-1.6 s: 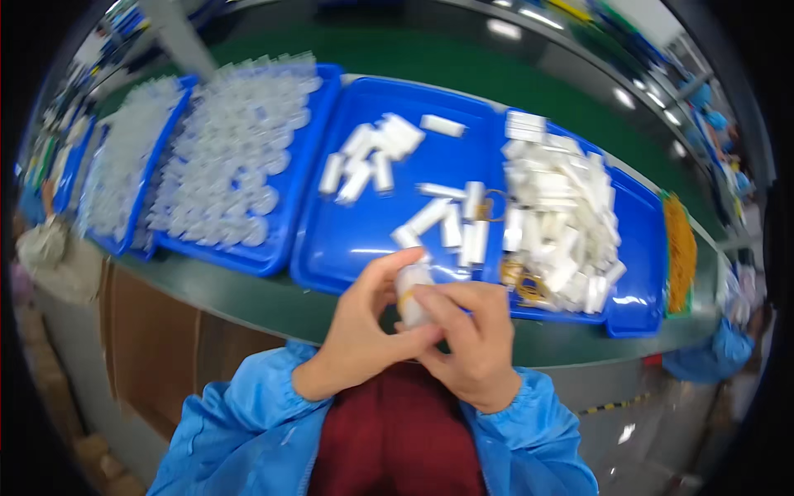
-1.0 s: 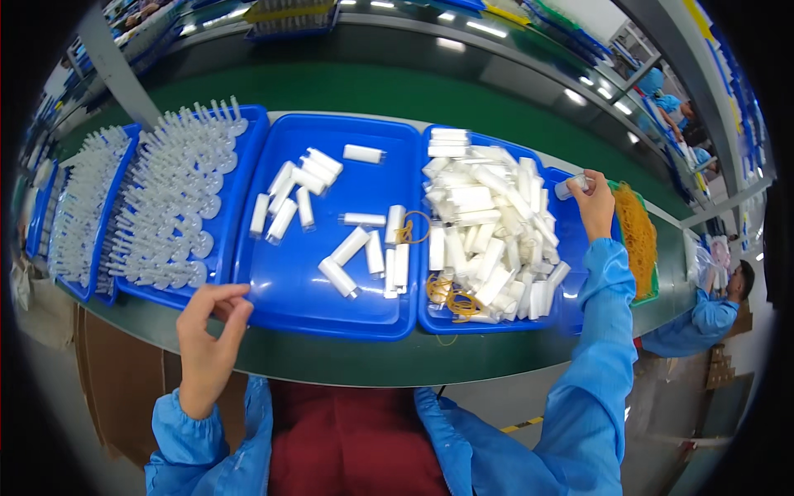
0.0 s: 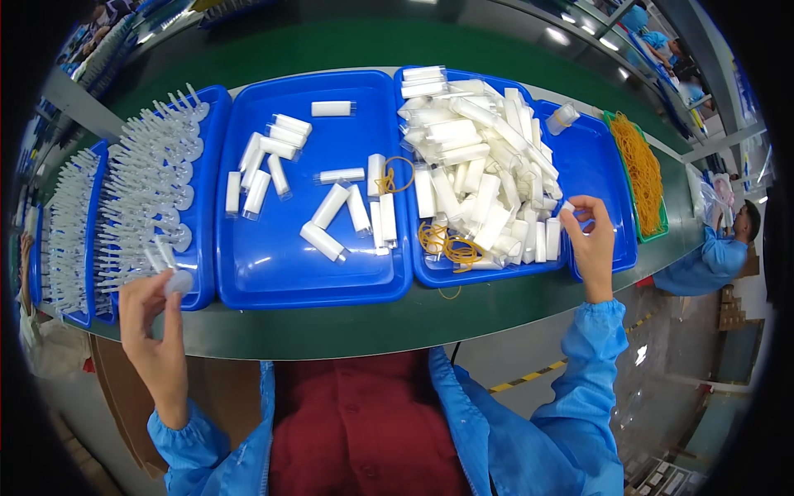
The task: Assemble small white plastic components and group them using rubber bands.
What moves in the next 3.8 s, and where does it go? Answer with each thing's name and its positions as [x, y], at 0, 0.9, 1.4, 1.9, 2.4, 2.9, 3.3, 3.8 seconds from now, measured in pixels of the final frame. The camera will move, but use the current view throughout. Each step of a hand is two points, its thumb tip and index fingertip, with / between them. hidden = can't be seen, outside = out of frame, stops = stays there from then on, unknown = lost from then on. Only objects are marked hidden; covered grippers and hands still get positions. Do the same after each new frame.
white pronged plastic base: [174, 278] [310, 305] [314, 331] [301, 320] [262, 304] [304, 347] [327, 349] [282, 306]
white plastic wedge piece: [567, 208] [339, 251] [344, 252] [307, 303] [231, 291] [296, 319] [320, 330] hidden
white plastic wedge piece: [323, 241] [323, 241] [323, 241] [323, 241] [358, 222] [354, 263] [345, 322] [283, 274]
left hand: [173, 298]/[164, 279] [313, 317]/[314, 304] [315, 343]/[316, 321] [310, 331]/[299, 319] [272, 317]/[260, 299] [299, 360]/[303, 344] [323, 359]/[322, 341] [291, 322]/[278, 305]
right hand: [566, 213]/[572, 201] [345, 274]/[352, 202] [377, 227]/[364, 200] [338, 290]/[333, 246] [368, 219]/[368, 207] [344, 202]/[346, 243] [313, 285]/[348, 288] [355, 214]/[333, 201]

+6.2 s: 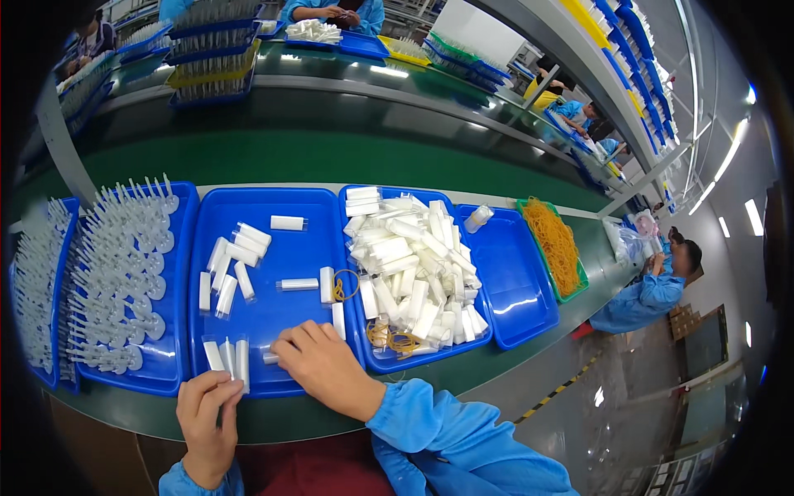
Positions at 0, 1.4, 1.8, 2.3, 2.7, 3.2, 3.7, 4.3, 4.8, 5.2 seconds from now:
white pronged plastic base: [227, 384] [259, 435] [273, 431] [240, 412] [231, 374] [273, 391] [316, 452] [274, 415] [270, 413] [280, 421]
white plastic wedge piece: [275, 355] [268, 406] [283, 411] hidden hidden hidden hidden hidden hidden hidden
yellow rubber band: [340, 289] [340, 289] [340, 289] [343, 284] [296, 347] [303, 345] [311, 343] [308, 444] [276, 411] [284, 422]
yellow rubber band: hidden hidden hidden [345, 286] [309, 308] [260, 337] stops
left hand: [235, 397]/[234, 387] [298, 445]/[281, 386] [309, 425]/[319, 402] [294, 405]/[283, 398] [281, 353]/[262, 333] [312, 404]/[292, 379] [356, 450]/[347, 413] [306, 413]/[331, 405] [315, 426]/[251, 326] [232, 381]/[283, 337]
right hand: [283, 359]/[278, 339] [276, 430]/[286, 413] [296, 441]/[257, 382] [362, 282]/[364, 283] [304, 346]/[298, 335] [305, 398]/[286, 341] [294, 313]/[313, 254] [320, 466]/[273, 456] [281, 428]/[263, 383] [299, 429]/[285, 401]

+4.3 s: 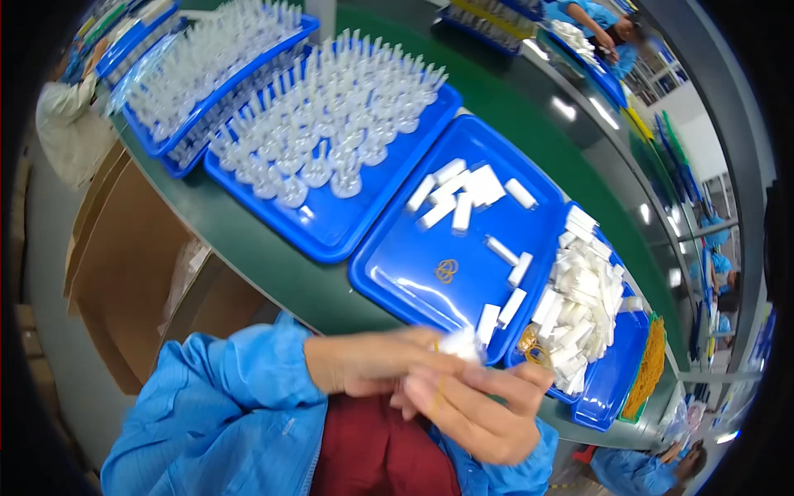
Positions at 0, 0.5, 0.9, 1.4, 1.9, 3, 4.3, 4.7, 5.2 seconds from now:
white pronged plastic base: [453, 355] [435, 348] [418, 352] [637, 320] [628, 302] [636, 313] stops
white pronged plastic base: hidden hidden hidden hidden hidden [362, 211] [421, 358] [406, 325] [419, 372]
white plastic wedge piece: [502, 250] [502, 250] [502, 250] [502, 250] [502, 250] [508, 296] [457, 341] [435, 302] [453, 356]
white plastic wedge piece: [488, 324] [488, 324] [488, 324] [488, 324] [488, 324] [488, 324] [488, 324] [471, 317] [488, 340]
yellow rubber band: [438, 393] [455, 350] [478, 372] hidden hidden hidden hidden hidden hidden
left hand: [459, 366]/[471, 371] [442, 378]/[479, 262] [475, 307]/[485, 289] [410, 259]/[414, 233] [393, 244]/[397, 223] [349, 229]/[369, 201] [404, 358]/[425, 359] [391, 328]/[409, 321] [401, 370]/[431, 364]
right hand: [426, 418]/[418, 390] [432, 365]/[465, 320] [449, 377]/[470, 348] [634, 325]/[650, 297] [625, 306]/[636, 289] [506, 296]/[527, 247] [448, 342]/[478, 307] [470, 333]/[485, 316] [516, 309]/[487, 327]

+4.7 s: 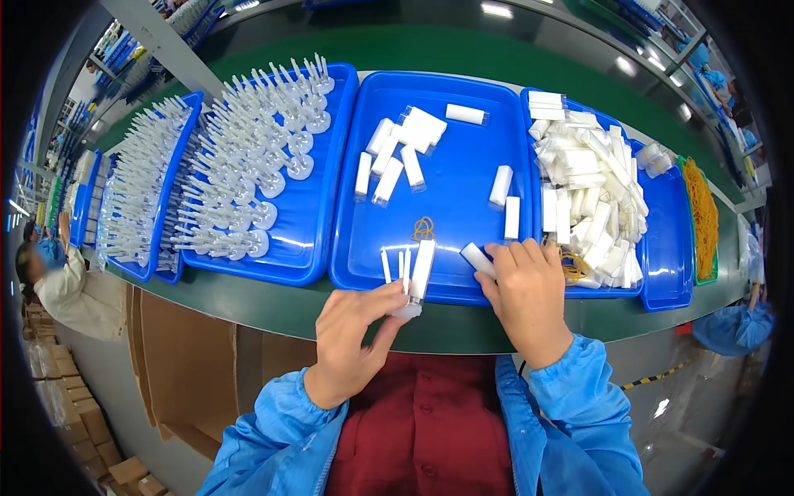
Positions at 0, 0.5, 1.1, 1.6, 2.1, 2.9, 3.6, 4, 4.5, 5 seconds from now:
white pronged plastic base: [404, 305] [428, 348] [439, 332] [412, 314] [392, 308] [432, 345] [401, 307] [426, 330] stops
white plastic wedge piece: [422, 269] [458, 316] hidden hidden hidden hidden hidden hidden hidden hidden
white plastic wedge piece: [479, 260] [492, 281] [467, 316] [430, 276] [403, 271] hidden hidden hidden hidden hidden
white plastic wedge piece: [500, 185] [500, 185] [500, 185] [498, 186] [495, 188] [476, 282] [406, 266] hidden hidden hidden
white plastic wedge piece: [512, 218] [512, 218] [512, 218] [512, 218] [512, 218] [500, 232] [490, 243] [472, 239] [472, 261] [474, 263]
left hand: [397, 314]/[400, 303] [414, 352]/[433, 336] [424, 347]/[447, 340] [400, 323]/[401, 306] [390, 318]/[393, 299] [417, 359]/[443, 353] [397, 319]/[399, 309] [418, 347]/[440, 335] [417, 357]/[446, 336] [421, 354]/[448, 334]
right hand: [487, 276]/[491, 253] [503, 236]/[488, 267] [462, 276]/[480, 286] [464, 196]/[480, 179] [497, 199]/[505, 172] [453, 240]/[474, 263] [506, 257]/[480, 221] [482, 216]/[476, 193] [463, 248]/[469, 221] [467, 249]/[470, 227]

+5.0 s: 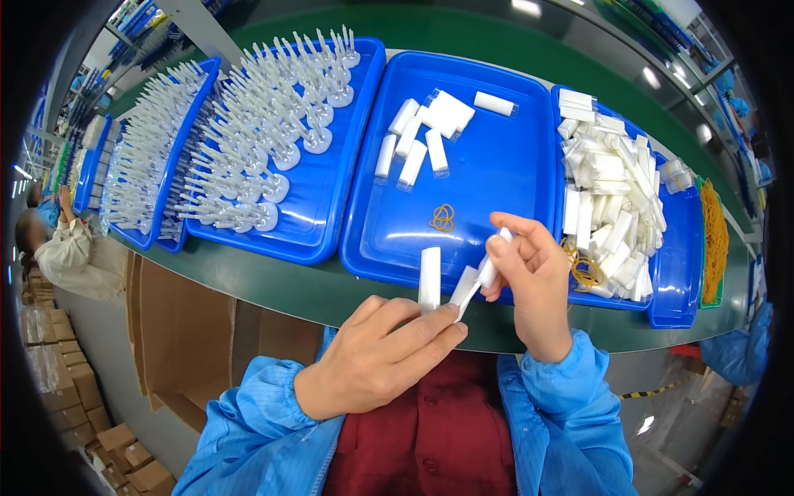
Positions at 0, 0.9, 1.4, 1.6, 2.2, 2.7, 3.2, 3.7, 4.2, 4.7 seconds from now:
white pronged plastic base: [440, 322] [430, 345] [391, 307] [372, 290] [382, 224] [426, 238] [345, 241] [423, 281] [402, 289] [435, 327]
white plastic wedge piece: [494, 258] [441, 320] hidden hidden hidden hidden hidden hidden hidden hidden
yellow rubber band: [442, 219] [442, 219] [449, 221] [476, 215] [479, 215] [520, 213] [444, 233] [485, 245] [449, 312] [468, 295]
yellow rubber band: hidden hidden [449, 219] [476, 213] [466, 213] [457, 214] stops
left hand: [428, 347]/[459, 329] [465, 338]/[471, 316] [429, 303]/[417, 275] [419, 284]/[401, 273] [435, 213]/[410, 205] [467, 237]/[458, 218] [365, 200]/[379, 213] [474, 283]/[447, 182] [445, 286]/[456, 278] [449, 251]/[496, 272]
right hand: [488, 242]/[491, 219] [427, 362]/[430, 284] [462, 220]/[470, 211] [491, 208]/[497, 207] [594, 230]/[577, 245] [466, 257]/[525, 157] [596, 265]/[546, 279] [489, 279]/[503, 166] [466, 377]/[457, 342] [443, 325]/[448, 289]

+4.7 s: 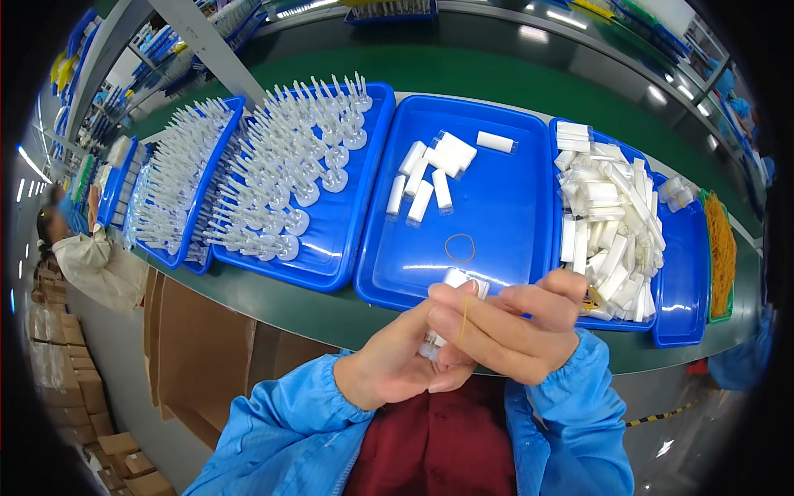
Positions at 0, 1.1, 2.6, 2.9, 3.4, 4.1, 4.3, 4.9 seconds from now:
white pronged plastic base: [434, 346] [463, 301] [699, 222] hidden hidden hidden [683, 206] [683, 206]
white pronged plastic base: hidden hidden hidden hidden [297, 213] [328, 298] [380, 321] [422, 348]
white plastic wedge piece: [442, 190] [442, 190] [442, 190] [442, 190] [442, 190] [465, 168] [475, 226] [489, 299]
yellow rubber band: [464, 317] [454, 297] hidden hidden hidden hidden hidden hidden
left hand: [450, 279]/[494, 299] [460, 314]/[469, 257] [432, 259]/[418, 219] [363, 259]/[356, 231] [295, 237]/[292, 225] [333, 308]/[326, 296] [385, 335]/[377, 316] [420, 360]/[421, 341]
right hand: [441, 343]/[442, 310] [452, 316]/[474, 274] [701, 224]/[709, 206] [687, 204]/[692, 188] [668, 186]/[663, 166] [463, 184]/[473, 172] [486, 204]/[472, 218] [472, 253]/[482, 283]

